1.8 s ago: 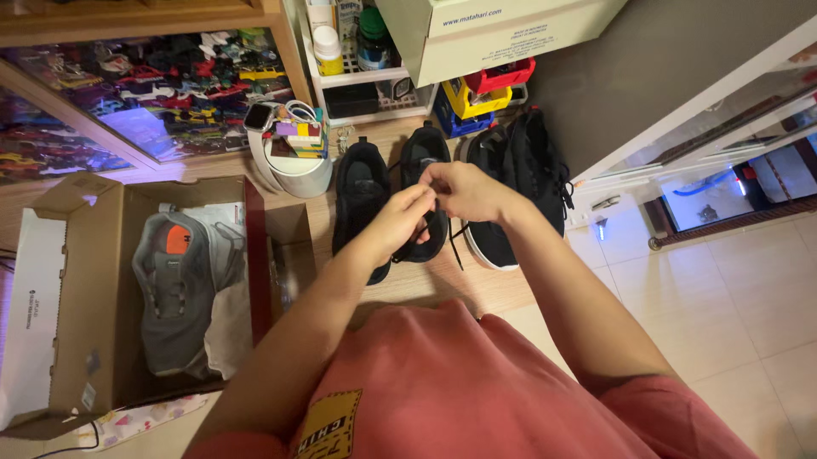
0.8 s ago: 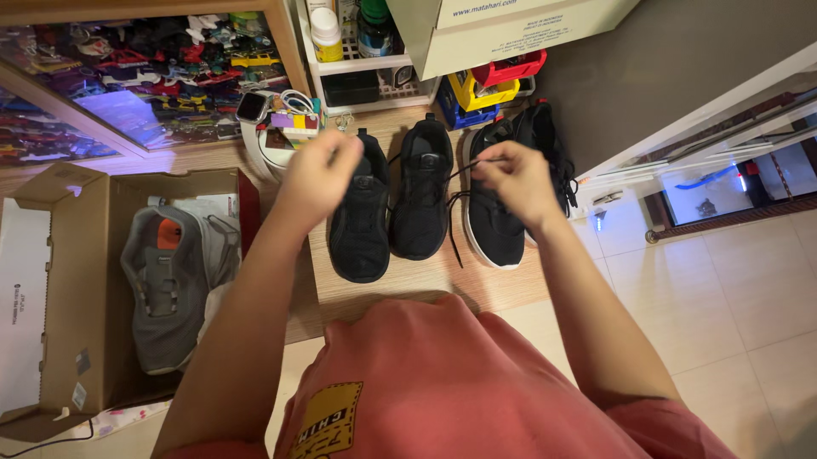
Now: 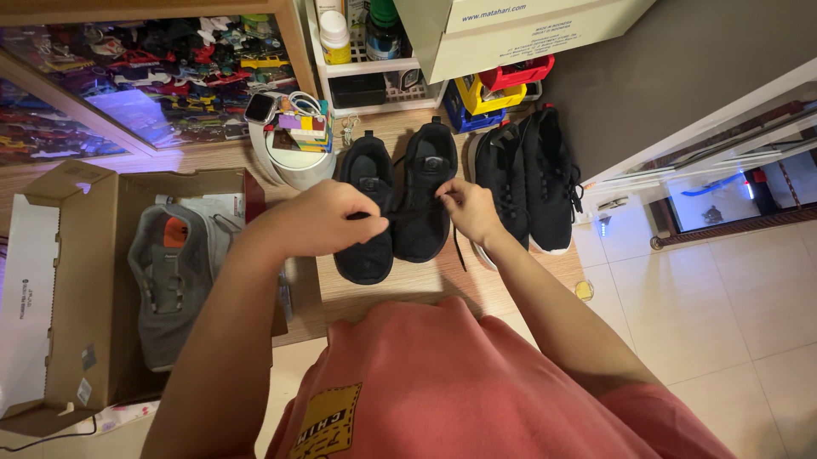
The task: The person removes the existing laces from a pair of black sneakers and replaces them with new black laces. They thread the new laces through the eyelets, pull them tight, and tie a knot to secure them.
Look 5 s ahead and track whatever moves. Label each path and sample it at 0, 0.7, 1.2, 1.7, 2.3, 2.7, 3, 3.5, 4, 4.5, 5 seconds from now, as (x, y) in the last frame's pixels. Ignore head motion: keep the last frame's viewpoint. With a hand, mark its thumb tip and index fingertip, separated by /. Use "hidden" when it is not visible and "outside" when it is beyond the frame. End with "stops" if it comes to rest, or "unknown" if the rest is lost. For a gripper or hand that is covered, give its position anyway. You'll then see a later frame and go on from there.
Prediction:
black shoelace: (406, 212) (436, 199) (449, 175) (439, 188) (429, 195) (536, 160) (577, 176) (443, 201) (418, 203) stops
left hand: (379, 225)/(367, 229) (397, 196)/(393, 203) (424, 160)/(410, 182) (412, 186)/(409, 197) (425, 195)/(424, 199) (410, 230)/(403, 200) (431, 250)/(446, 227) (427, 218)/(428, 210) (423, 238)/(404, 211) stops
right hand: (444, 197)/(440, 194) (479, 191)/(480, 183) (525, 192)/(538, 164) (482, 191)/(483, 207) (430, 202)/(423, 189) (639, 92)/(629, 92) (646, 90)/(638, 89) (466, 195)/(463, 189) (428, 206)/(424, 204) (434, 205)/(428, 205) (435, 205)/(427, 204)

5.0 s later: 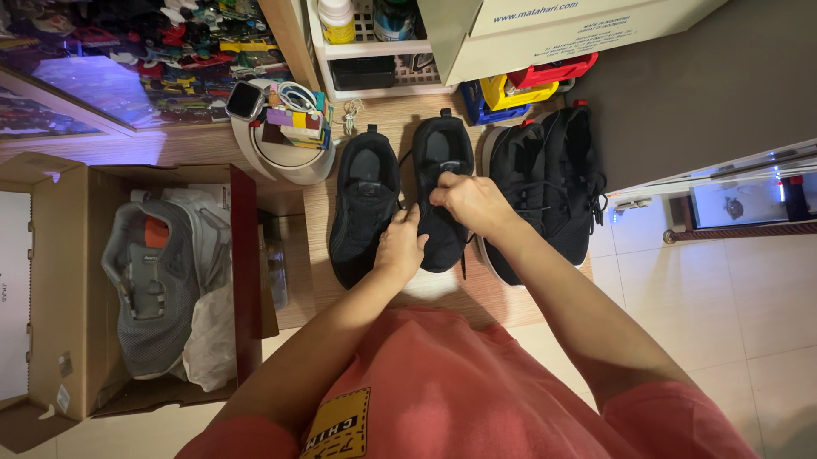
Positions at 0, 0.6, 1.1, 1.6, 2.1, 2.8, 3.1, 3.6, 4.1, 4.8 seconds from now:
black shoelace: (429, 198) (423, 202) (423, 209) (414, 205) (349, 217) (415, 211) (378, 213) (406, 225) (421, 209) (423, 204)
left hand: (426, 239)/(415, 205) (427, 238)/(415, 205) (433, 225)/(421, 211) (418, 227)/(416, 225) (247, 165)/(247, 187) (411, 217)/(411, 218) (339, 219)/(342, 223) (396, 192)/(400, 211) (429, 230)/(415, 216) (414, 209)/(426, 202)
right hand: (446, 203)/(436, 202) (438, 208)/(434, 210) (434, 209)/(436, 209) (446, 224)/(442, 203) (447, 226)/(442, 190) (443, 241)/(426, 208) (454, 238)/(426, 200) (485, 214)/(490, 178) (468, 209)/(469, 183) (467, 208)/(472, 204)

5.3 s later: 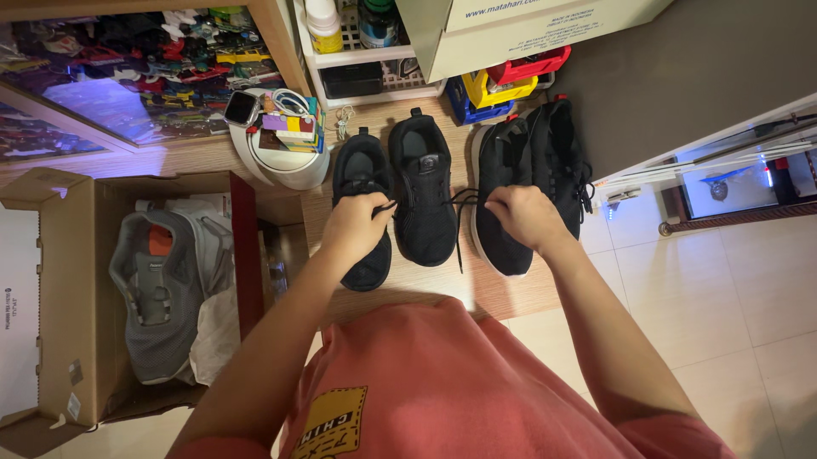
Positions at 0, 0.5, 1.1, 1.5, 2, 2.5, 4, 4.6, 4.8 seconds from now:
black sneaker: (423, 190) (423, 190) (431, 191) (428, 196) (428, 195) (433, 228) (433, 228) (412, 208) (411, 203)
black shoelace: (421, 204) (384, 230) (456, 197) (499, 194) (575, 181) (459, 223) (456, 199) (408, 214) (398, 202)
left hand: (396, 205)/(391, 204) (355, 184)/(357, 179) (444, 213)/(449, 181) (446, 221)/(444, 199) (445, 217)/(442, 191) (359, 136)/(385, 128) (451, 128)/(470, 118) (445, 138)/(468, 132) (413, 140)/(437, 130)
right hand: (487, 204)/(490, 201) (538, 165)/(547, 178) (460, 202)/(463, 201) (527, 192)/(528, 188) (603, 178)/(609, 175) (574, 154)/(581, 140) (513, 182)/(497, 165) (401, 225)/(396, 208) (403, 232)/(397, 216)

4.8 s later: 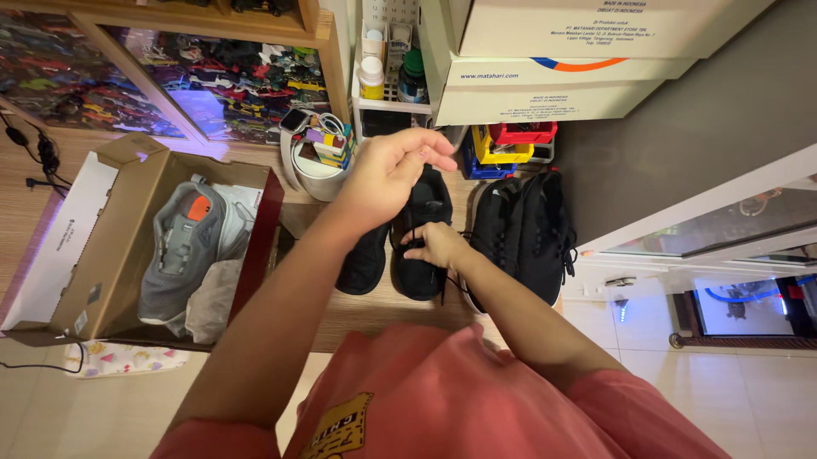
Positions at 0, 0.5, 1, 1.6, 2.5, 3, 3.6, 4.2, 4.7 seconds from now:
black shoelace: (406, 214) (412, 234) (406, 245) (431, 211) (486, 154) (484, 164) (482, 162) (488, 170) (485, 172)
left hand: (422, 155)/(442, 152) (416, 240)/(406, 227) (402, 255)/(394, 265) (418, 208)/(403, 218) (477, 129)/(486, 83) (498, 106)/(501, 99) (493, 104)/(492, 98) (502, 124)/(508, 125) (500, 131)/(503, 128)
right hand: (408, 257)/(406, 243) (427, 248)/(422, 231) (412, 260)/(407, 233) (474, 196)/(460, 180) (505, 128)/(504, 96) (510, 107)/(501, 99) (488, 123)/(483, 116) (512, 102)/(497, 102) (513, 101)/(499, 101)

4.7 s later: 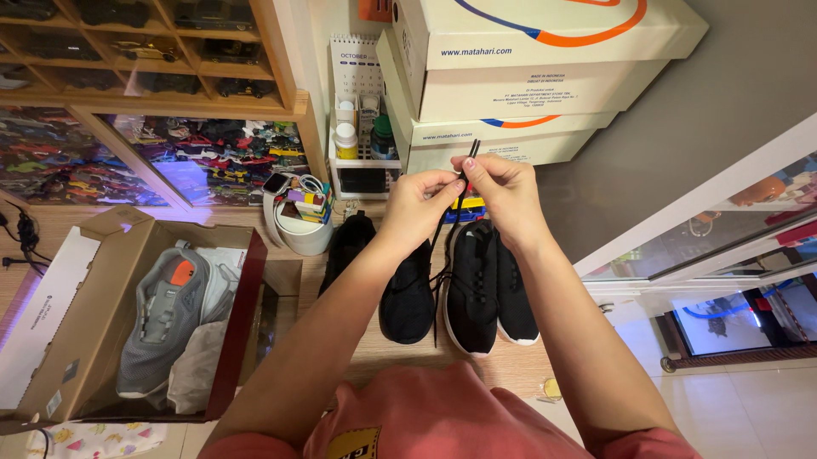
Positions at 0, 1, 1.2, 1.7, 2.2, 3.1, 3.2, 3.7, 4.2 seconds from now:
black sneaker: (406, 283) (406, 283) (406, 283) (406, 283) (409, 278) (415, 278) (416, 280) (424, 289) (424, 289)
black shoelace: (452, 224) (456, 227) (455, 232) (466, 235) (460, 231) (449, 215) (446, 215) (450, 208) (459, 218)
left hand: (461, 187)/(463, 184) (399, 295)/(398, 287) (396, 289)/(396, 288) (398, 281)/(397, 283) (396, 271)/(394, 275) (424, 303)/(425, 283) (423, 306)/(422, 285) (452, 215)/(460, 204) (468, 174)/(473, 178)
right hand: (468, 163)/(456, 162) (496, 166)/(485, 167) (488, 173)/(478, 173) (472, 189)/(462, 190) (471, 187)/(462, 186) (461, 148)/(454, 160) (455, 152)/(448, 165) (457, 163)/(445, 164) (469, 157)/(452, 157)

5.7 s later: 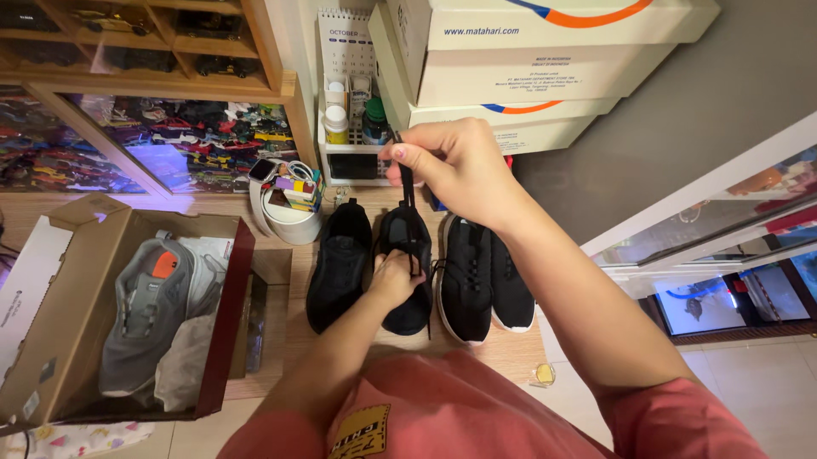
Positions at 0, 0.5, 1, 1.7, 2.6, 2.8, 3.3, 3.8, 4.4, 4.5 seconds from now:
black shoelace: (410, 214) (424, 243) (417, 275) (416, 269) (447, 200) (447, 201) (442, 200) (443, 204) (430, 202) (426, 199)
left hand: (422, 280)/(419, 277) (406, 256)/(411, 261) (417, 290)/(416, 278) (418, 285)/(414, 282) (434, 138)/(445, 141) (437, 129)/(446, 128) (453, 140)/(457, 132) (455, 143)/(459, 141) (441, 140)/(443, 145) (431, 132)/(438, 137)
right hand: (399, 149)/(389, 158) (440, 203)/(434, 211) (423, 285)/(423, 278) (427, 284)/(426, 282) (485, 133)/(479, 125) (479, 128)/(474, 118) (469, 123)/(467, 112) (465, 131)/(463, 121) (469, 150)/(460, 143) (444, 210)/(442, 200)

